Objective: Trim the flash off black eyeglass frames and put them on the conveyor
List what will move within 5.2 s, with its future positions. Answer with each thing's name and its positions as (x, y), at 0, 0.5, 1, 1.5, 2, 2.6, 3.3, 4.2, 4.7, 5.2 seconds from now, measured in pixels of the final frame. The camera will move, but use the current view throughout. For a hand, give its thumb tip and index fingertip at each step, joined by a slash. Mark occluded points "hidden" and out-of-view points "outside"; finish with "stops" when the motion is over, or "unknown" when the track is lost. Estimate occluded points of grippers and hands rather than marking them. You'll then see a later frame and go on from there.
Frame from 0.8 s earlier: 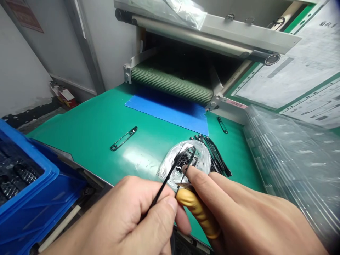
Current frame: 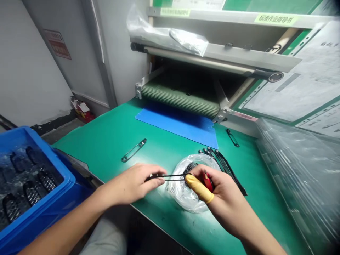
red-handled cutters: (208, 183) (174, 182) (203, 180) (238, 199) (267, 197) (280, 202) (252, 202) (217, 223) (213, 232) (237, 220)
black plastic frame: (169, 177) (176, 163) stops
black plastic frame: (134, 150) (137, 145) (157, 197) (202, 204) (215, 178) (213, 193) (199, 169) (195, 202) (196, 210) (196, 204)
left hand: (160, 175)/(163, 175) (136, 147)/(135, 145) (162, 169)/(168, 179) (220, 204)/(211, 205) (231, 177)/(224, 170) (246, 187)/(254, 191) (227, 183)/(220, 175) (222, 192)/(212, 229) (225, 203)/(221, 254) (222, 189)/(216, 220)
right hand: (189, 175)/(194, 187) (170, 180)/(168, 172) (181, 167)/(180, 174) (211, 200)/(209, 202) (248, 178)/(238, 185) (256, 189)/(239, 191) (237, 180)/(231, 192) (238, 228)/(222, 227) (234, 227)/(211, 217) (238, 242)/(218, 212)

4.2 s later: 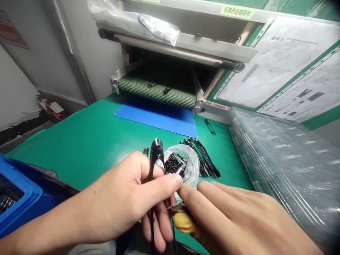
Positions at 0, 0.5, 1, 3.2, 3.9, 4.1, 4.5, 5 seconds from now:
red-handled cutters: (181, 208) (178, 218) (199, 202) (201, 170) (232, 176) (228, 175) (226, 176) (203, 165)
black plastic frame: (159, 193) (164, 200) (164, 194) (158, 196) (128, 165) stops
black plastic frame: (168, 89) (168, 89) (168, 89) (168, 89) (168, 89) (170, 91) (167, 115) (127, 150)
left hand: (184, 177)/(172, 216) (187, 188)/(177, 240) (183, 175)/(177, 207) unknown
right hand: (196, 209)/(186, 211) (196, 209)/(178, 204) (198, 222)/(184, 197) (182, 169)/(180, 173) (227, 150)/(217, 154) (220, 152)/(215, 156) (220, 148)/(212, 148) (176, 150)/(173, 157)

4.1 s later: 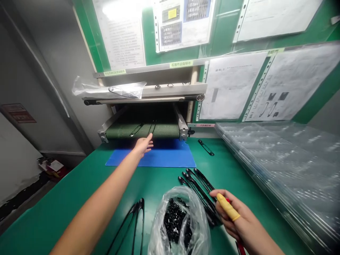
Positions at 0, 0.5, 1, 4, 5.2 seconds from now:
red-handled cutters: (235, 227) (226, 236) (171, 254) outside outside
black plastic frame: (152, 129) (142, 167) outside hidden outside
left hand: (153, 135)/(153, 136) (152, 169)/(158, 187) (127, 225)/(146, 210) unknown
right hand: (213, 193)/(214, 196) (206, 194)/(203, 191) (132, 243)/(144, 240) unknown

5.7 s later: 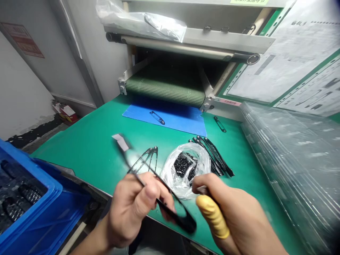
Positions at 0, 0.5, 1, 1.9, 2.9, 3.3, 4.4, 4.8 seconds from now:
red-handled cutters: (206, 192) (205, 191) (204, 189) (231, 161) (190, 200) (195, 206) (212, 217) (212, 216)
black plastic frame: (154, 184) (147, 187) (140, 189) (212, 151) hidden hidden hidden hidden
black plastic frame: (157, 118) (157, 118) (157, 118) (158, 116) (165, 170) (173, 174) (189, 188) (188, 186)

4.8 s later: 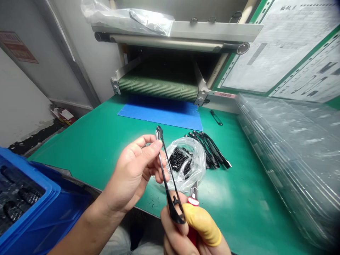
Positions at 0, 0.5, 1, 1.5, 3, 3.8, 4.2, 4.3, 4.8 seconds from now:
red-handled cutters: (193, 203) (193, 203) (184, 200) (209, 173) (229, 165) (211, 180) (205, 184) (197, 190) (188, 195)
black plastic frame: hidden hidden (173, 168) (187, 178) (202, 161) (194, 139) hidden hidden hidden
left hand: (163, 141)/(158, 147) (162, 141)/(160, 149) (171, 149)/(169, 147) (189, 181)/(192, 182) (213, 167)/(212, 162) (188, 142)/(188, 136) (189, 150)/(188, 176) (192, 158)/(189, 187) (194, 171)/(188, 212)
right hand: (188, 206)/(186, 229) (187, 204)/(184, 230) (188, 189)/(166, 189) (186, 178)/(191, 177) (205, 159)/(210, 167) (206, 152)/(200, 168) (209, 186)/(200, 185) (208, 189)/(203, 194) (206, 191)/(195, 197)

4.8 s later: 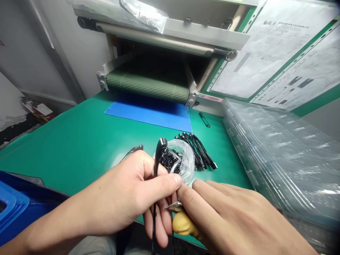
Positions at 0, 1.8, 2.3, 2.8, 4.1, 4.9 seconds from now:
red-handled cutters: (177, 207) (176, 193) (173, 196) (200, 168) hidden (192, 130)
black plastic frame: (162, 195) hidden hidden (155, 186) hidden (116, 153)
right hand: (196, 203)/(185, 208) (192, 202)/(178, 183) (188, 207)/(172, 181) (184, 164)/(177, 155) unknown

